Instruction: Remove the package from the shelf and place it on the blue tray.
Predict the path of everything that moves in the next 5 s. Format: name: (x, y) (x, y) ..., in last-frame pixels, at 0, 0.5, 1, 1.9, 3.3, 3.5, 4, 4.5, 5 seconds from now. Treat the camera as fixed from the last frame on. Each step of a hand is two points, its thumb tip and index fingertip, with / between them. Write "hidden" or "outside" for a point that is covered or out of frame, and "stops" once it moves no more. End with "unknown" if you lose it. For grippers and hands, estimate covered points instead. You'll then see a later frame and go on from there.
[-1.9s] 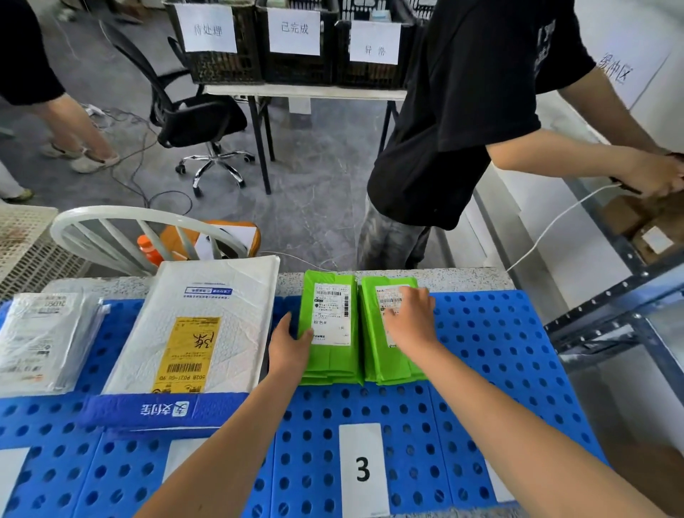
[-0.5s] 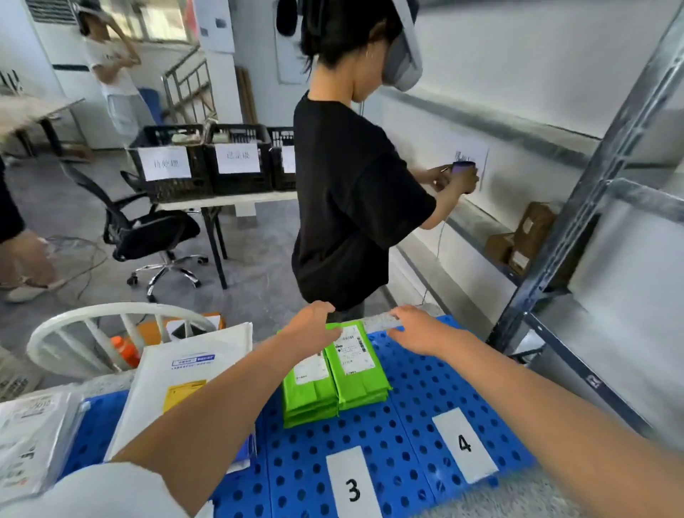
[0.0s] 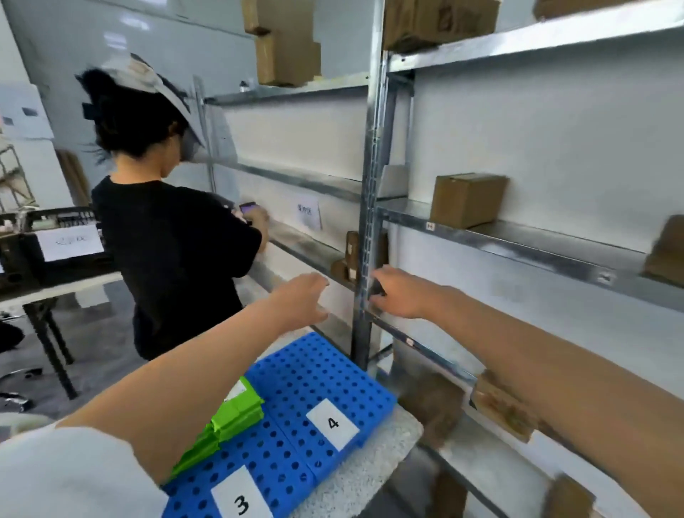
white Huawei router box with red tag: hidden hidden hidden hidden outside outside (447, 490) (367, 392) (357, 299)
left hand: (333, 306)/(328, 276) outside outside outside outside outside/(652, 475) outside/(326, 508) (302, 449)/(278, 424) (317, 334)/(294, 323)
right hand: (370, 297)/(373, 282) outside unknown

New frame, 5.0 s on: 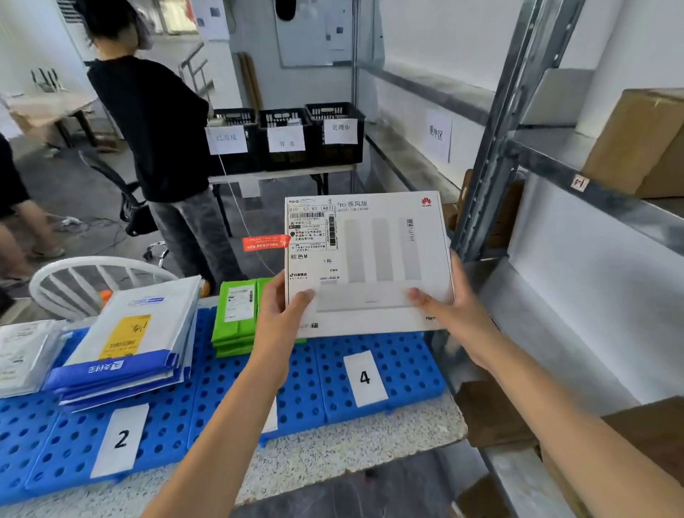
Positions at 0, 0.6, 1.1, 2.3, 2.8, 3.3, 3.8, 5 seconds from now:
white Huawei router box with red tag: (369, 264) (362, 243) (354, 256) (350, 283) (351, 289) (351, 289) (351, 289) hidden
left hand: (313, 289)/(298, 269) (328, 271)/(316, 263) (327, 276)/(316, 272) (323, 299)/(309, 296) (335, 249)/(334, 235) (396, 264)/(400, 239) (493, 337)/(503, 291) unknown
right hand: (407, 290)/(436, 242) (391, 260)/(408, 231) (376, 269)/(390, 250) (378, 290)/(387, 274) (379, 246)/(382, 231) (429, 282)/(436, 253) (567, 369)/(587, 325) unknown

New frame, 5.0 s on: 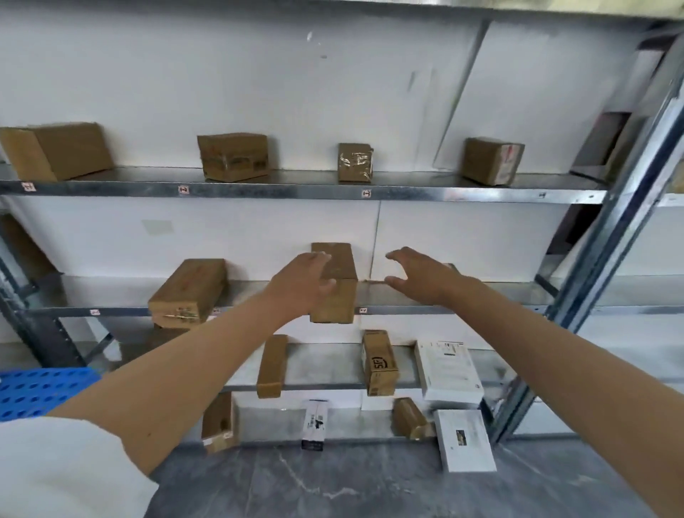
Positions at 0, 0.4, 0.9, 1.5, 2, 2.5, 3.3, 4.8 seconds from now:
white Huawei router box with shipping label: (448, 370) (448, 370) (448, 370) (448, 370) (448, 370) (448, 367) (449, 371) (483, 386)
left hand: (335, 278)/(329, 253) (470, 288)/(461, 263) (501, 321)/(489, 302) (455, 334)/(447, 325) (442, 356)/(433, 347) (435, 368)/(421, 355) (430, 373)/(431, 369) (463, 408)/(442, 393)
right hand: (384, 277)/(387, 253) (518, 292)/(513, 273) (543, 325)/(539, 307) (498, 336)/(498, 327) (477, 363)/(481, 359) (461, 368)/(472, 368) (465, 372)/(468, 370) (520, 391)/(517, 368)

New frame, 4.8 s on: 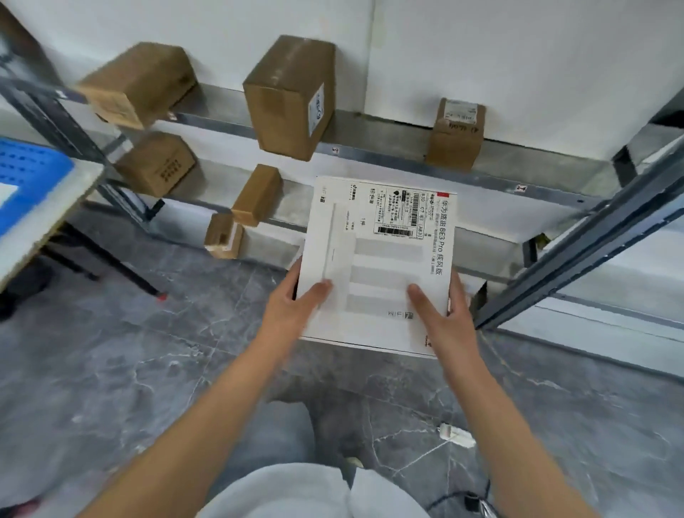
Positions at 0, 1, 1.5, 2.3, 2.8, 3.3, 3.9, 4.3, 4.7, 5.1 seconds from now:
white Huawei router box with shipping label: (378, 265) outside outside outside outside outside outside outside outside outside
left hand: (326, 280)/(318, 258) outside outside outside outside outside outside outside outside outside
right hand: (411, 282)/(440, 257) outside outside outside outside outside outside outside outside outside

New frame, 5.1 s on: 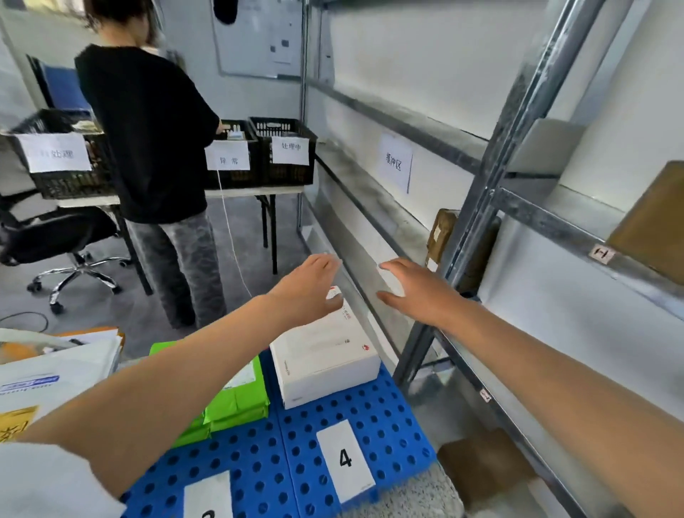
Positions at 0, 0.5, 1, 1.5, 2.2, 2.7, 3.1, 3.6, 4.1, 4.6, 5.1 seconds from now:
left hand: (344, 291)/(340, 255) (530, 379)/(523, 305) outside unknown
right hand: (374, 291)/(378, 261) (569, 410)/(570, 346) outside unknown

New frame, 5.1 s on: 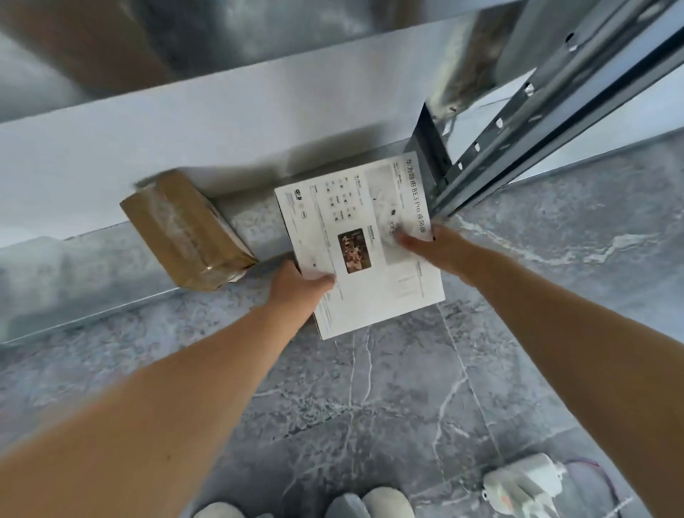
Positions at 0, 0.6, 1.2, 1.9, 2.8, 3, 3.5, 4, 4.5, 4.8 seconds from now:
white router box with printed photo: (360, 245) (375, 273) (556, 471) hidden hidden hidden hidden hidden hidden hidden
left hand: (335, 280)/(319, 270) (326, 292)/(311, 292) unknown
right hand: (396, 235)/(401, 235) (460, 279)/(449, 267) unknown

